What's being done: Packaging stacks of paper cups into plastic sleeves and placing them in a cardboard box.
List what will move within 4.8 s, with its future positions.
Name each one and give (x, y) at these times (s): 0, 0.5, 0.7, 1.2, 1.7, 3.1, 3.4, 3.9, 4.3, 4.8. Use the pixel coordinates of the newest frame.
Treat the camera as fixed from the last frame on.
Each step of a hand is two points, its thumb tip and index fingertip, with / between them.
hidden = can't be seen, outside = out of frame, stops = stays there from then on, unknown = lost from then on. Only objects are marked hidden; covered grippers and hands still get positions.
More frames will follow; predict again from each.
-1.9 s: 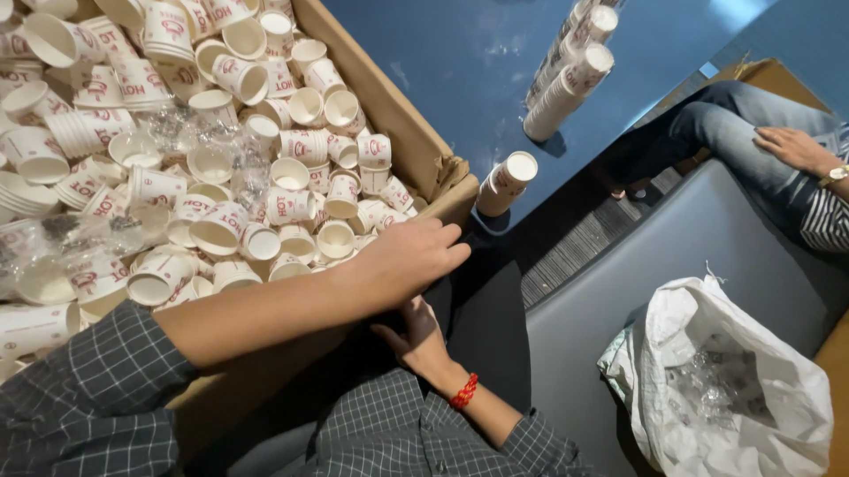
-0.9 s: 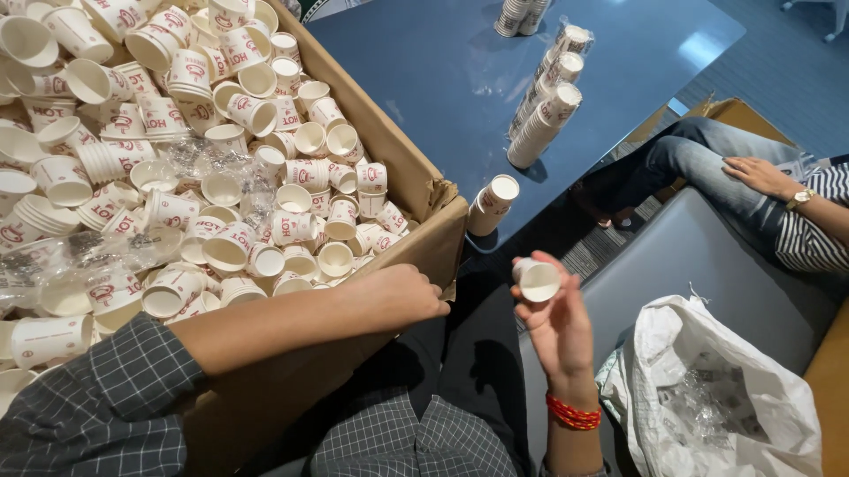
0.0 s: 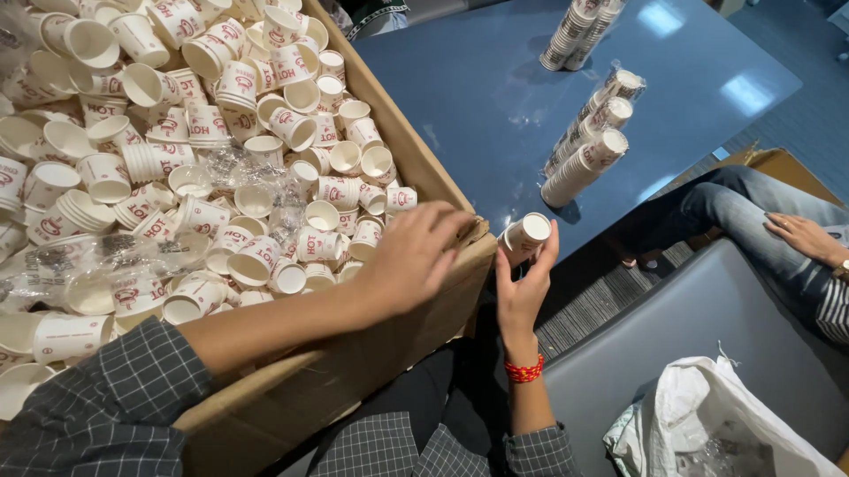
white paper cup: hidden hidden hidden (358, 198) (490, 313) (534, 228) (534, 228) (534, 228) hidden hidden
white paper cup: hidden hidden hidden hidden hidden hidden (377, 222) (525, 302) (559, 223) (540, 224)
left hand: (455, 254)/(466, 213) (378, 254)/(380, 193) (382, 240)/(374, 188) (372, 209)/(360, 170) (489, 334)/(502, 283) (374, 242)/(381, 217) (380, 235)/(385, 206) (491, 351)/(521, 291) (474, 335)/(492, 306) (465, 298)/(471, 250)
right hand: (500, 249)/(552, 223) (573, 300)/(598, 286) (573, 303)/(592, 287) (573, 303)/(589, 288) (487, 330)/(528, 310) (560, 276)/(599, 267) (563, 285)/(605, 271) (511, 319)/(541, 276) (529, 229)/(599, 199) (494, 264)/(549, 238)

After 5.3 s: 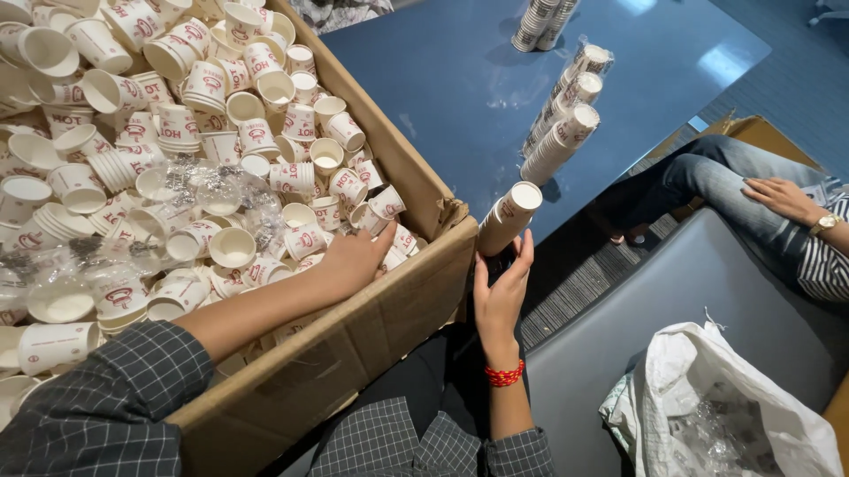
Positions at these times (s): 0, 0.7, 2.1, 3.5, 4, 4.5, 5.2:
white paper cup: hidden (407, 200) (531, 207) stops
clear plastic sleeve: hidden hidden hidden hidden (646, 431) (599, 327) (483, 372)
left hand: (380, 272)/(390, 224) (413, 203)/(409, 180) (418, 390)/(425, 367) (266, 235)/(278, 198) (402, 376)/(452, 332) (534, 383)/(537, 326) (481, 330)/(485, 320)
right hand: (479, 257)/(531, 232) (521, 275)/(585, 253) (489, 224)/(535, 200) (672, 444)/(685, 438) (645, 441)/(644, 444) (614, 363)/(610, 360) (531, 352)/(514, 314)

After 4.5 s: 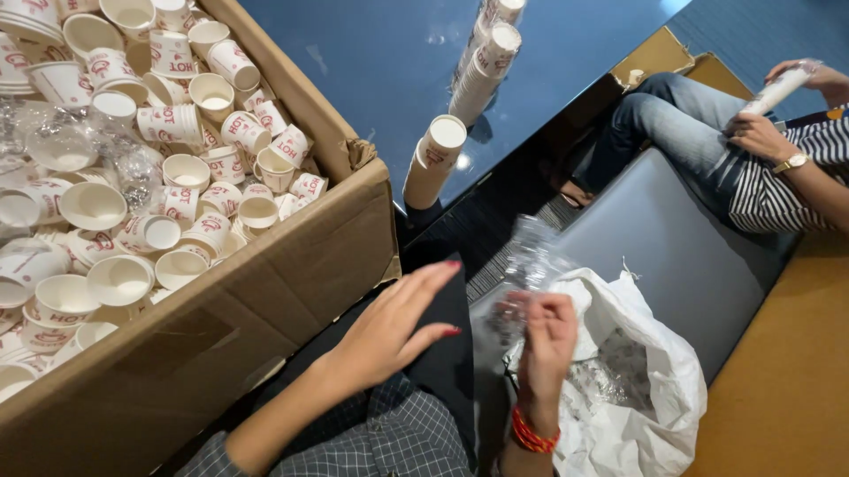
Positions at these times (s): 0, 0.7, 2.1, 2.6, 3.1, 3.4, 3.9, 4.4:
tall stack of paper cups: (432, 164) (432, 164) (432, 164) (432, 164) (462, 148) (468, 153) (487, 181) (485, 226)
clear plastic sleeve: (528, 272) (395, 319) (512, 206) (513, 131) (515, 129) (489, 138) (506, 182) (501, 228)
left hand: (447, 328)/(452, 270) (393, 276)/(398, 265) (433, 115)/(431, 126) (423, 134)/(419, 125) (432, 142)/(424, 144) (429, 164)/(425, 162) (431, 175)/(429, 173) (429, 205)/(421, 208)
right hand: (540, 307)/(537, 305) (441, 296)/(431, 258) (479, 126)/(481, 133) (452, 119)/(452, 120) (481, 157)/(471, 155) (473, 158)/(469, 166) (455, 178)/(456, 175) (453, 212)/(451, 205)

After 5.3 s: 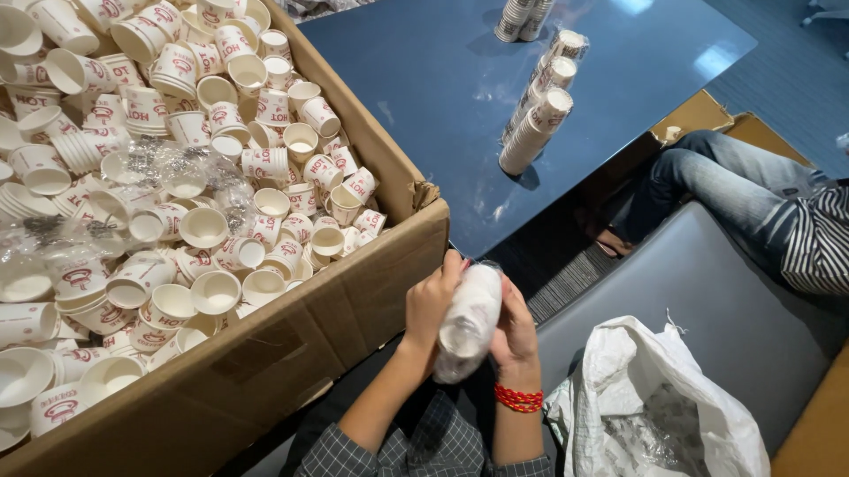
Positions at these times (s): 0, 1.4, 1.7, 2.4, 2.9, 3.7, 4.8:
tall stack of paper cups: (471, 315) (575, 386) (566, 376) (468, 363) (453, 344) (474, 368) (539, 377)
clear plastic sleeve: (468, 325) (570, 379) (561, 369) (468, 353) (465, 336) (473, 367) (544, 384)
left hand: (469, 264)/(455, 270) (482, 280)/(481, 290) (481, 281)/(480, 293) (456, 295)/(463, 264) (484, 360)/(493, 294) (479, 339)/(478, 326) (488, 341)/(486, 334)
right hand: (515, 281)/(482, 271) (525, 309)/(491, 314) (521, 307)/(489, 306) (495, 301)/(482, 311) (521, 311)/(516, 311) (491, 311)/(486, 309) (520, 288)/(505, 287)

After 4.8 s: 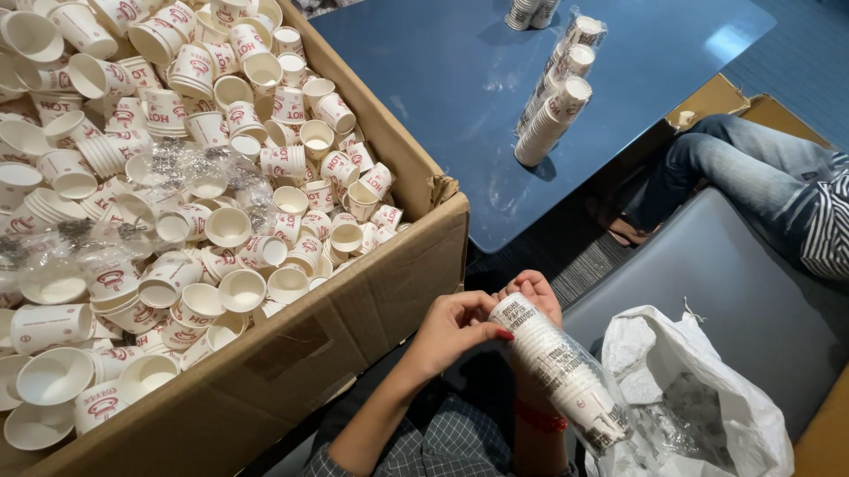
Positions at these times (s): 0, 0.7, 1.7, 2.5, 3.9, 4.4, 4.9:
tall stack of paper cups: (557, 367) (509, 287) (544, 126) (546, 102) stops
clear plastic sleeve: (562, 374) (509, 287) (544, 126) (546, 102) stops
left hand: (505, 333)/(502, 326) (459, 278)/(462, 282) (467, 341)/(466, 334) (489, 371)/(496, 352) (213, 298)/(199, 272) (218, 307)/(193, 267) (210, 314)/(212, 295)
right hand: (533, 279)/(518, 278) (473, 312)/(491, 262) (515, 153)/(545, 140) (517, 176)/(548, 160) (318, 322)/(272, 318) (275, 307)/(251, 269) (289, 285)/(256, 270)

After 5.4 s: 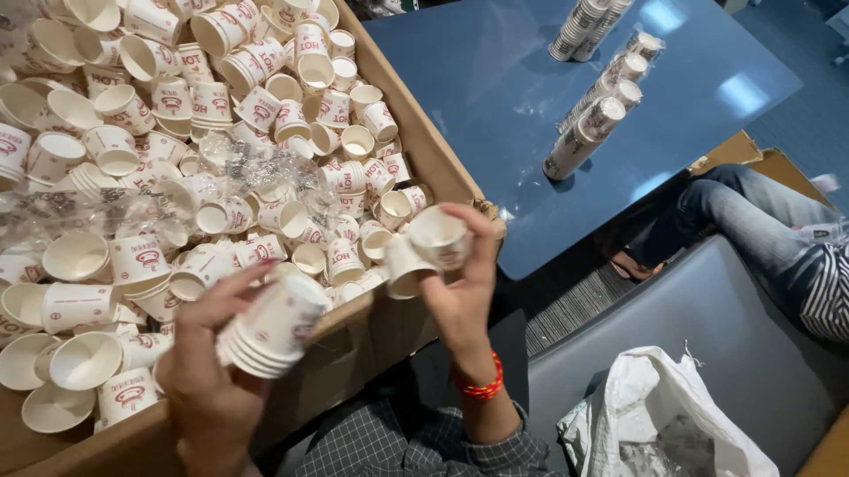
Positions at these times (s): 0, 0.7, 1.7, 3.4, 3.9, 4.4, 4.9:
short stack of paper cups: (272, 326) (543, 299) (537, 233) (528, 238) stops
pair of paper cups: (427, 249) (581, 275) (563, 240) (537, 230) stops
left hand: (290, 307)/(248, 297) (536, 287)/(551, 278) (526, 261)/(543, 202) (204, 296)/(212, 282) (275, 276)/(293, 253) (249, 290)/(277, 266) (276, 288)/(299, 257)
right hand: (423, 259)/(447, 206) (577, 275)/(618, 260) (553, 251)/(587, 227) (573, 275)/(577, 268) (484, 281)/(488, 278) (472, 286)/(474, 279) (475, 289)/(477, 283)

